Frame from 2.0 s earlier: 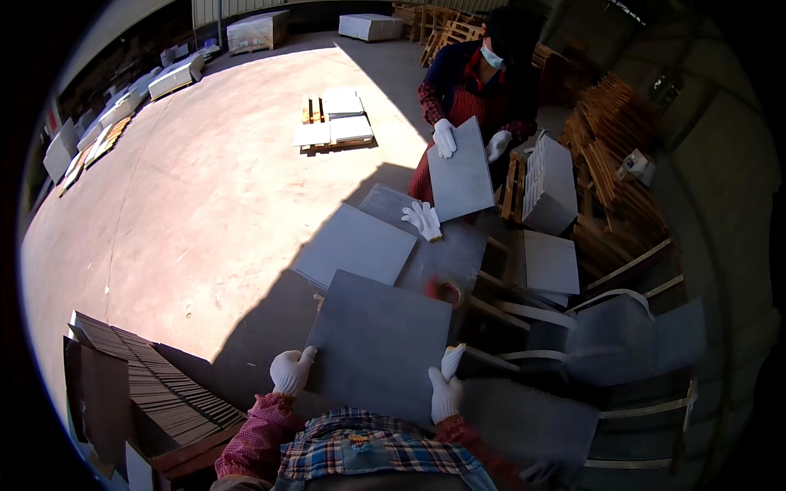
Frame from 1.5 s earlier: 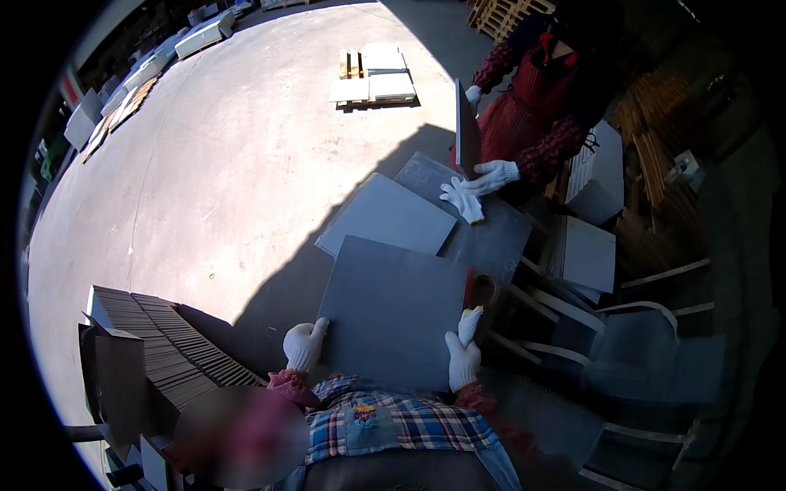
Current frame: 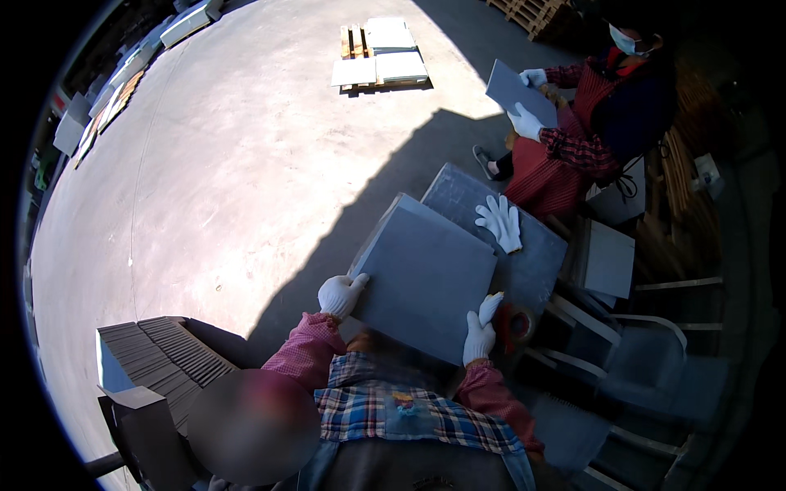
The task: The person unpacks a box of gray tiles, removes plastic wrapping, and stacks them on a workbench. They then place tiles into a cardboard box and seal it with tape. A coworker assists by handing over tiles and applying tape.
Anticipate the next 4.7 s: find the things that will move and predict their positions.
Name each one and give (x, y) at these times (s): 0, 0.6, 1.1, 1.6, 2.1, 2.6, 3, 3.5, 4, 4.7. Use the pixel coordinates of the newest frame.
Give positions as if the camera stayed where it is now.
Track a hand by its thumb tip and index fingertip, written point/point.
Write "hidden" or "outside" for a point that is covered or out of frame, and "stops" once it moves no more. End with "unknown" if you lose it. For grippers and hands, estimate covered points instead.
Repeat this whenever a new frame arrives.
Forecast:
dark gray square tile: (424, 282) (421, 268) (422, 265) (432, 269) stops
gray square tile: hidden hidden hidden hidden hidden hidden (510, 411) (510, 405) (525, 415) (560, 444)
loose white work glove: (490, 307) (473, 311) (485, 322) (468, 332) (489, 412) (487, 450) (479, 446) (463, 437) (519, 461) (523, 481)
left hand: (365, 275)/(356, 291) (368, 260)/(354, 275) (364, 256)/(348, 261) (360, 264)/(353, 262) (333, 317)/(312, 308) (365, 382)/(354, 374) (373, 386)/(363, 379) (367, 394)/(358, 393) (469, 410)/(457, 408) (552, 420)/(537, 417)
right hand: (472, 314)/(476, 314) (465, 317)/(469, 323) (469, 329)/(493, 328) (460, 342)/(468, 348) (485, 421)/(491, 421) (493, 447)/(495, 450) (486, 442)/(487, 449) (479, 427)/(487, 425) (530, 446)/(523, 445) (537, 472)/(524, 470)

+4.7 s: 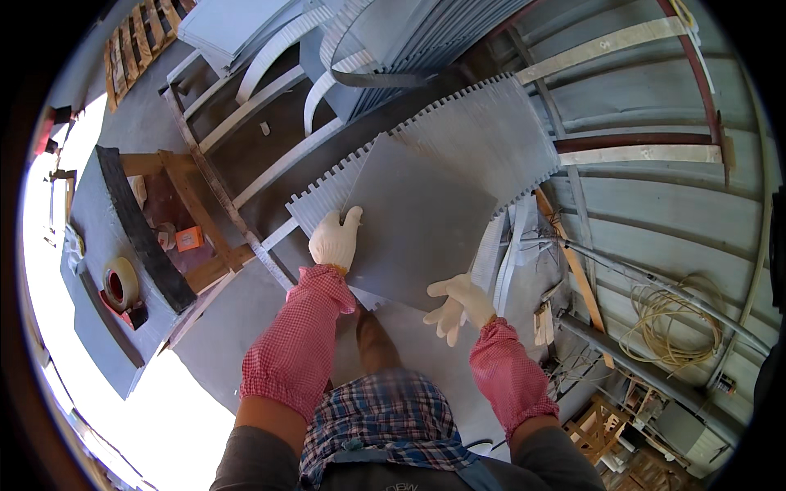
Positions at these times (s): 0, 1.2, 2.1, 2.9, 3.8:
loose white work glove: (447, 315) (410, 140) (296, 203) (261, 243) (458, 221)
left hand: (356, 209)/(343, 225) (348, 375)/(343, 377) (354, 378)/(348, 384) (351, 379)/(348, 384) (342, 369)/(342, 366)
right hand: (450, 286)/(436, 295) (383, 161)/(397, 143) (344, 195)/(351, 170) (323, 218)/(326, 192) (475, 185)/(479, 179)

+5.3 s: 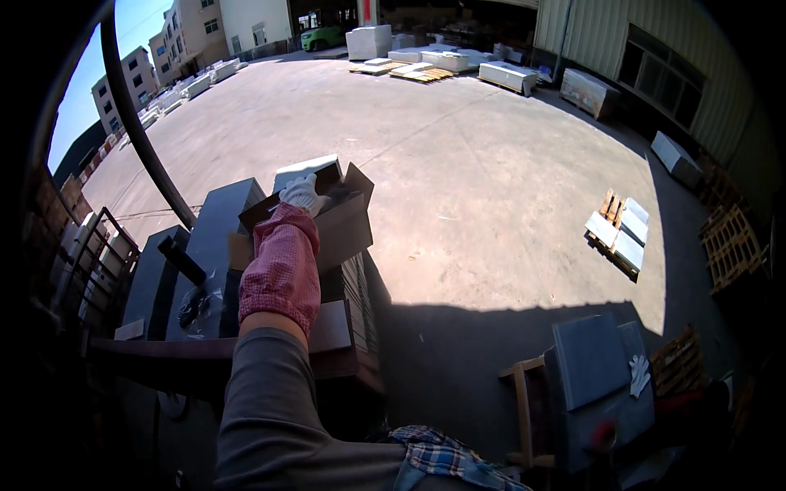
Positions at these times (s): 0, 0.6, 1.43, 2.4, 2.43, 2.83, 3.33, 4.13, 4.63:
clear plastic sheet: hidden (337, 181) (542, 250) (550, 370) (551, 371) (561, 372) (583, 367) (593, 362) (590, 364)
left hand: (328, 198)/(313, 179) (333, 177)/(328, 178) (538, 262)/(536, 266) (542, 352)/(542, 355) (545, 352)/(545, 354) (568, 334)/(564, 336) (595, 326)/(591, 324) (609, 322)/(611, 313) (593, 365)/(605, 350)
right hand: (504, 422)/(511, 417) (526, 422)/(528, 421) (530, 288)/(534, 280) (585, 388)/(581, 387) (587, 391)/(584, 390) (590, 400)/(585, 403) (603, 392)/(599, 396) (611, 388)/(606, 394) (620, 398)/(622, 407)

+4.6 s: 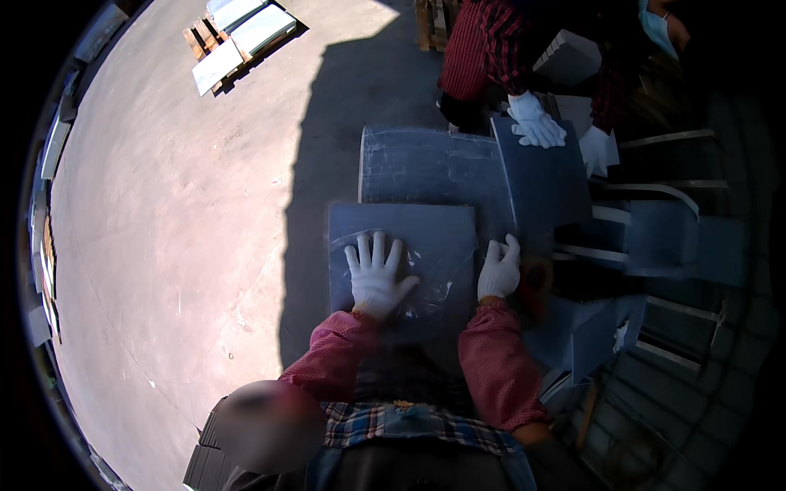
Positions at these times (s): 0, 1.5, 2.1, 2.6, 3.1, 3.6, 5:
right hand: (491, 242)/(504, 236) (448, 321)/(453, 261) (447, 320)/(453, 260) (447, 321)/(455, 260) (448, 320)/(457, 258) (448, 319)/(457, 257) (452, 322)/(478, 289)

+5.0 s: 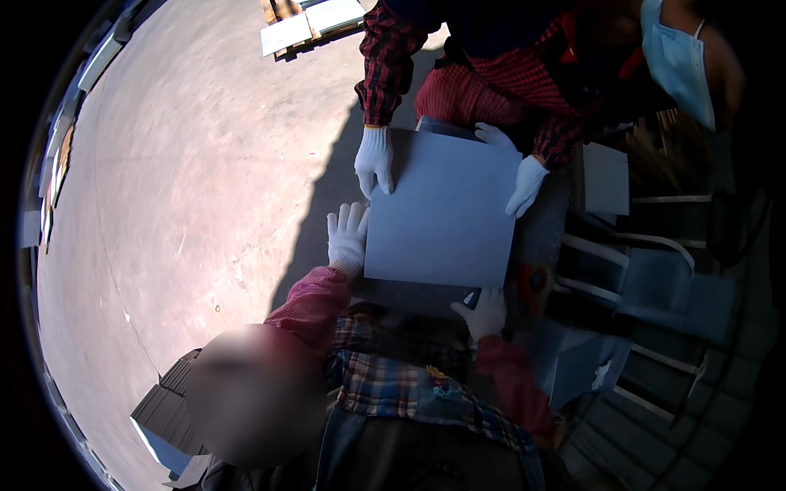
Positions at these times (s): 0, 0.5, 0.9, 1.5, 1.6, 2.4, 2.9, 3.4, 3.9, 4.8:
clear plastic sheet: hidden hidden hidden hidden hidden (168, 473) (168, 391) (365, 297) (368, 312) (421, 260)
left hand: (372, 236)/(368, 208) (346, 234)/(352, 244) (290, 291)/(302, 295) (123, 399)/(125, 395) (118, 431)/(114, 428) outside (179, 467)/(172, 455) (366, 400)/(369, 393) (342, 317)/(336, 315) (393, 217)/(375, 198)
right hand: (455, 306)/(485, 280) (466, 326)/(493, 307) (466, 333)/(482, 313) (389, 310)/(393, 278) (363, 296)/(362, 263) (350, 314)/(350, 296) (261, 450)/(225, 396) (392, 359)/(414, 331) (434, 353)/(428, 346) (458, 244)/(461, 245)

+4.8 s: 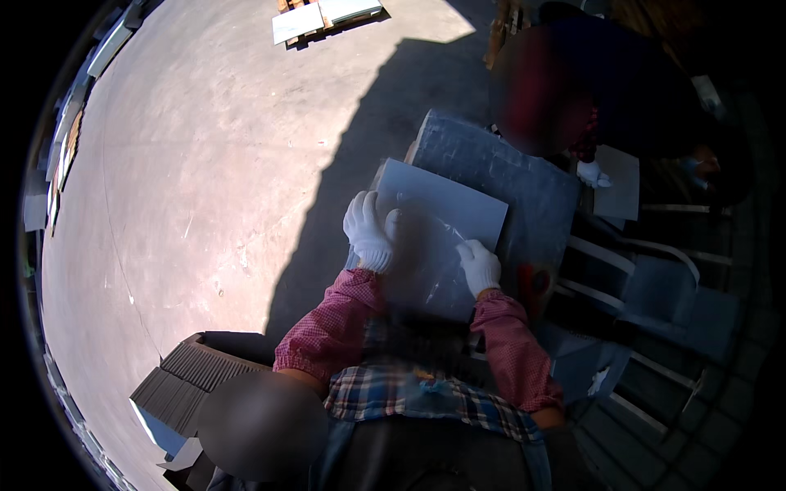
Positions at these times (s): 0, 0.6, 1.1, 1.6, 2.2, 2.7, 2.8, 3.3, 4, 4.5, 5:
clear plastic sheet: (424, 258) (424, 231) stops
left hand: (396, 215)/(379, 195) (441, 266)/(439, 229) (433, 268)/(435, 233) (444, 271)/(443, 225) (438, 274)/(452, 227) (441, 277)/(455, 228) (442, 278)/(456, 230) (442, 280)/(459, 230) (447, 277)/(455, 225) (454, 271)/(460, 226) (444, 278)/(456, 224)
right hand: (461, 245)/(465, 246) (477, 221)/(483, 221) (432, 259)/(443, 231) (460, 240)/(481, 219) (487, 308)/(506, 299) (498, 339)/(508, 328) (500, 340)/(509, 329) (512, 314)/(518, 299) (458, 251)/(456, 227) (457, 295)/(471, 254) (453, 294)/(468, 254)

